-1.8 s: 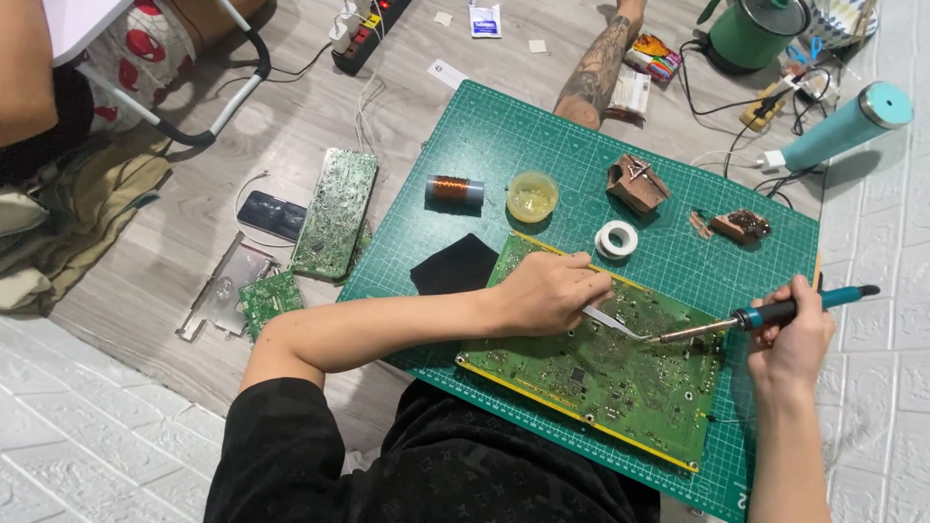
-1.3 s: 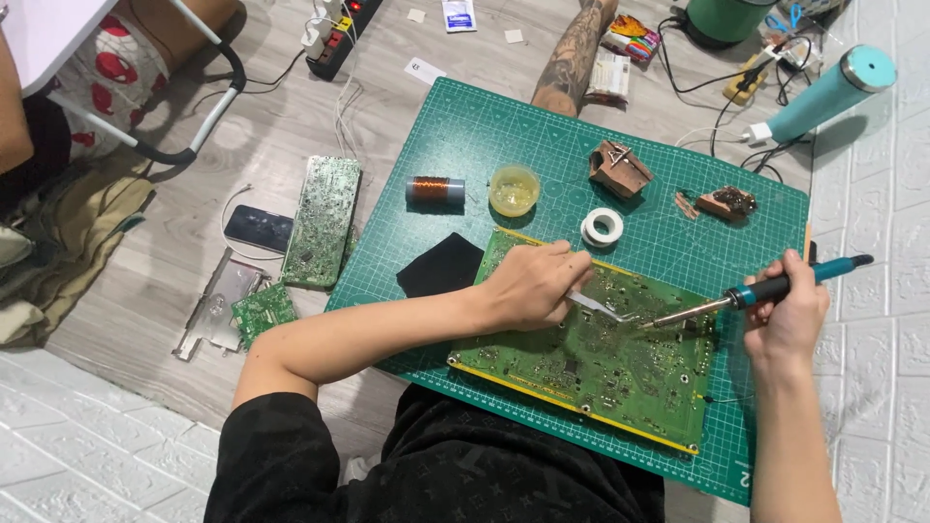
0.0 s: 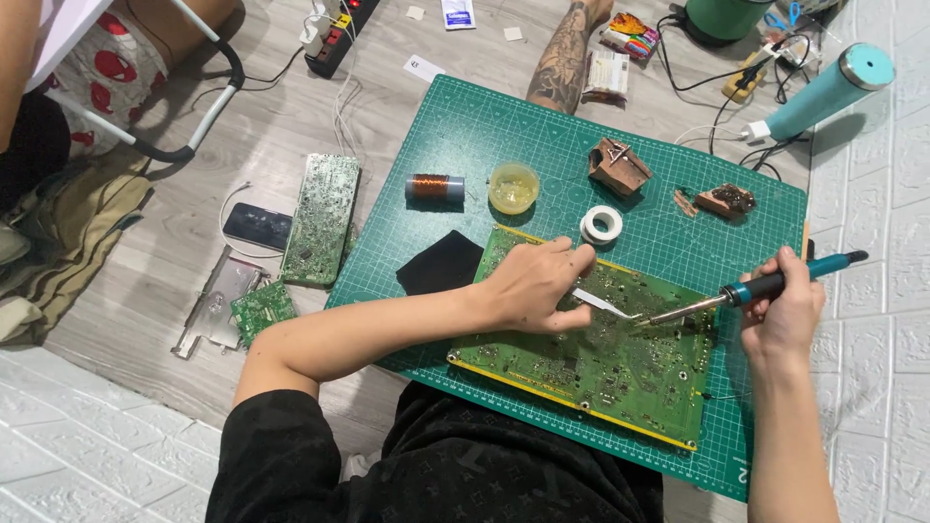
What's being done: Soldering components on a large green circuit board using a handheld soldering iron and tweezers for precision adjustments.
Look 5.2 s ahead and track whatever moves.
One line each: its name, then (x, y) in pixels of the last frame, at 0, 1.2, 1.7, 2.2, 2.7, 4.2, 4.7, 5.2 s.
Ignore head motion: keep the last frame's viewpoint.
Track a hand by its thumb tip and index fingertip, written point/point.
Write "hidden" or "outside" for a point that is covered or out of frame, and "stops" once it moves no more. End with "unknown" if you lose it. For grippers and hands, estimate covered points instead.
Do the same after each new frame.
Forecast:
teal and black soldering iron: (744, 292) (743, 292) (745, 291) (743, 292) (741, 293) (714, 286) stops
left hand: (589, 302)/(580, 270) (588, 294)/(581, 272) (599, 291)/(588, 278) (597, 281)/(586, 273) (597, 285)/(593, 279) (582, 267)/(590, 276) stops
right hand: (791, 250)/(777, 271) (788, 250)/(774, 271) (789, 249)/(777, 270) (788, 250)/(777, 270) (787, 253)/(772, 272) (763, 249)/(733, 271) stops

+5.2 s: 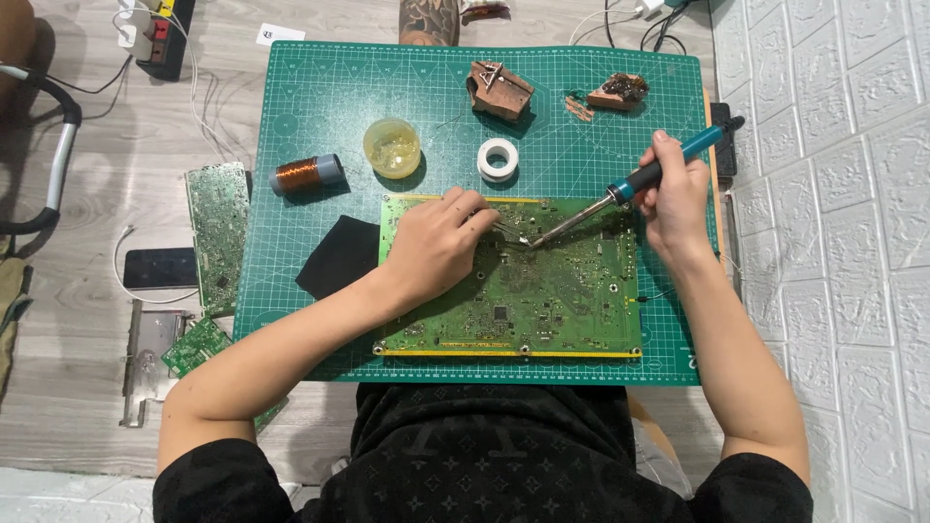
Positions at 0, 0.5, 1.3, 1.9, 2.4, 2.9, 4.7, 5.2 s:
left hand: (475, 211)/(491, 217) (470, 210)/(488, 217) (475, 214)/(488, 220) (474, 214)/(491, 219) (472, 213)/(492, 217) (479, 227)/(482, 214) (473, 235)/(478, 222) (472, 235)/(477, 220)
right hand: (663, 135)/(643, 167) (666, 133)/(646, 165) (673, 132)/(653, 165) (675, 132)/(654, 164) (670, 133)/(649, 165) (675, 137)/(666, 162) unknown

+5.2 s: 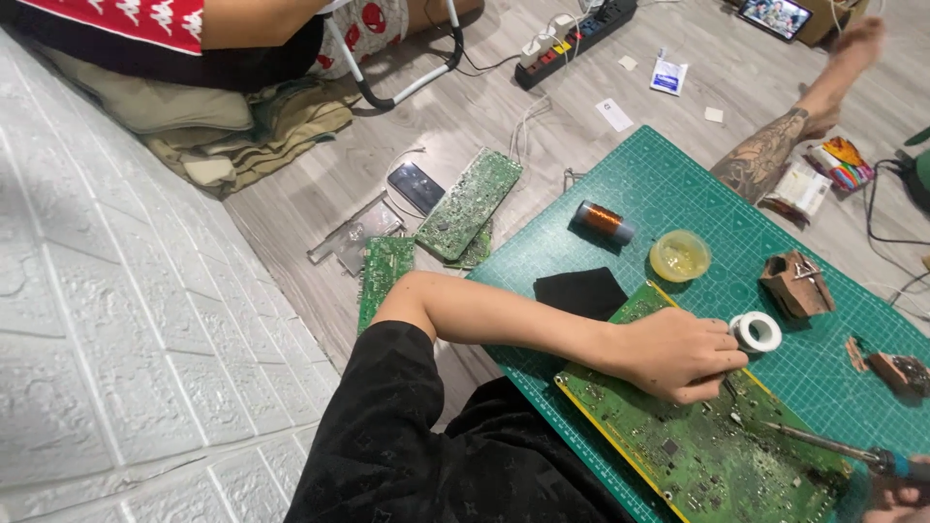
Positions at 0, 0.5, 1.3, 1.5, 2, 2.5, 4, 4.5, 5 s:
teal and black soldering iron: hidden (894, 464) (911, 473) (910, 481) (911, 472) stops

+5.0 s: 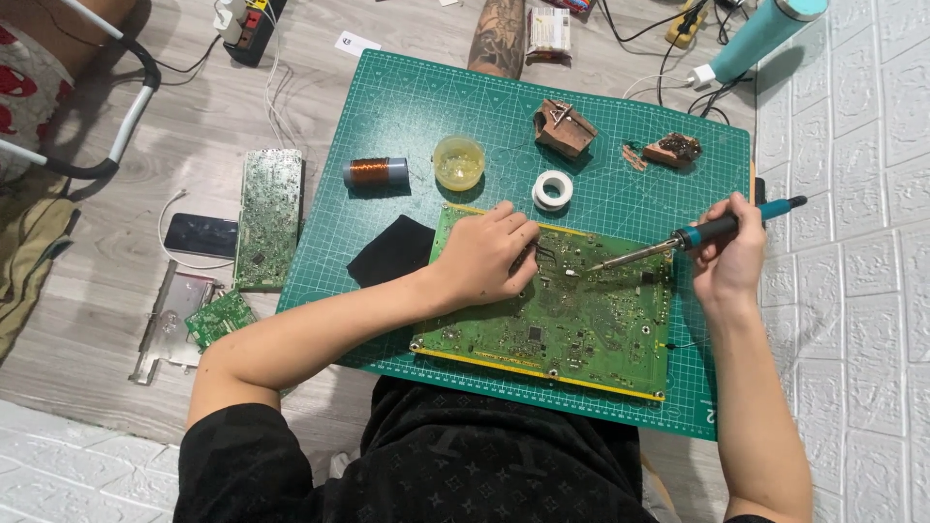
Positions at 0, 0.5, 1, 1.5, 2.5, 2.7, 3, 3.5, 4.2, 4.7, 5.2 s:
teal and black soldering iron: (696, 235) (695, 236) (692, 235) (692, 235) (691, 237) (691, 237) (691, 238) (675, 239) stops
curved metal tweezers: (539, 248) (538, 249) (539, 248) (539, 247) (542, 254) (543, 254) (543, 254) (547, 260) stops
left hand: (531, 250)/(529, 237) (531, 251)/(527, 238) (532, 249)/(528, 240) (531, 249)/(527, 240) (535, 256)/(532, 245) (535, 255)/(534, 246) (535, 257)/(535, 247) (540, 258)/(536, 255) stops
right hand: (744, 197)/(722, 216) (743, 197)/(721, 216) (740, 193)/(712, 216) (740, 191)/(711, 216) (740, 194)/(711, 218) (741, 194)/(711, 219) (742, 195)/(712, 219) (725, 196)/(694, 221) (720, 196)/(688, 222) (729, 196)/(694, 220) (730, 197)/(695, 222)

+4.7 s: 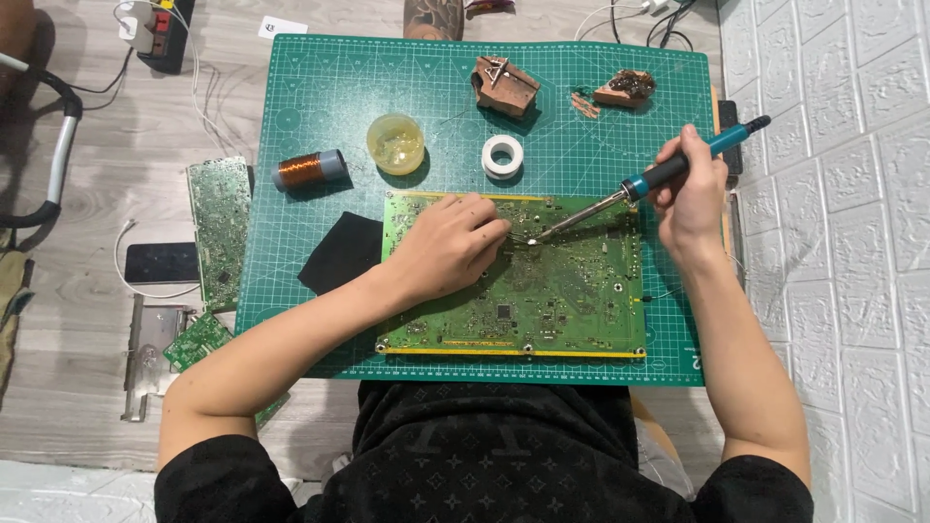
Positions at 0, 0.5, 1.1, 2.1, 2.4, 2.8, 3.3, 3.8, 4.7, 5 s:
teal and black soldering iron: (642, 185) (645, 184) (645, 184) (646, 182) (646, 183) (647, 185) (649, 183) (649, 185) (634, 127) (628, 126)
right hand: (695, 129)/(661, 162) (696, 129)/(663, 162) (699, 127)/(665, 163) (697, 126)/(664, 161) (697, 125)/(664, 161) (699, 126)/(666, 160) (697, 126)/(664, 160) (698, 126)/(665, 161) (679, 130)/(663, 125) (684, 128)/(658, 127)

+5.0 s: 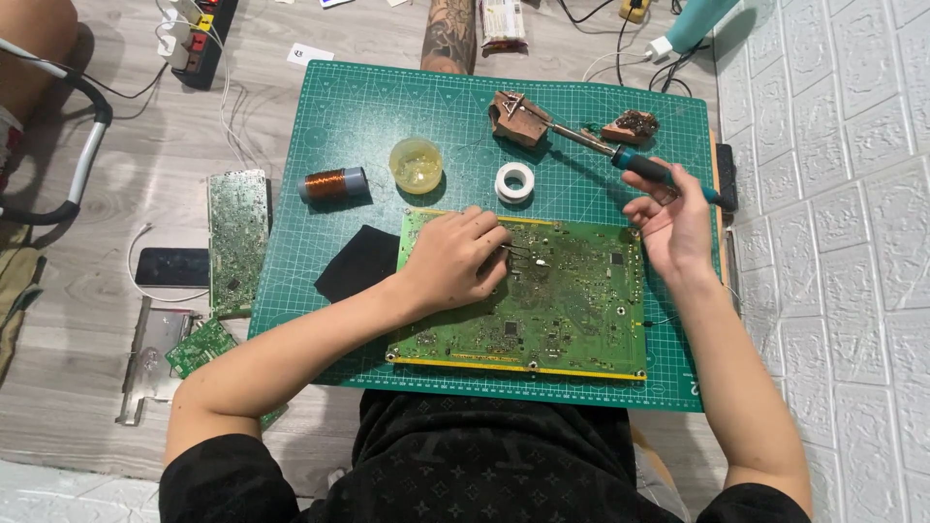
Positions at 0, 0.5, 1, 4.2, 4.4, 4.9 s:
curved metal tweezers: (510, 247) (508, 244) (509, 246) (472, 286) (472, 286) (501, 276)
left hand: (505, 249)/(500, 240) (505, 247)/(499, 239) (505, 248)/(498, 242) (326, 430)/(310, 401) (516, 261)/(517, 224) (509, 237)/(486, 234)
right hand: (683, 165)/(658, 164) (680, 174)/(660, 180) (683, 176)/(641, 186) (915, 331)/(881, 250) (745, 168)/(739, 154) (656, 189)/(658, 162)

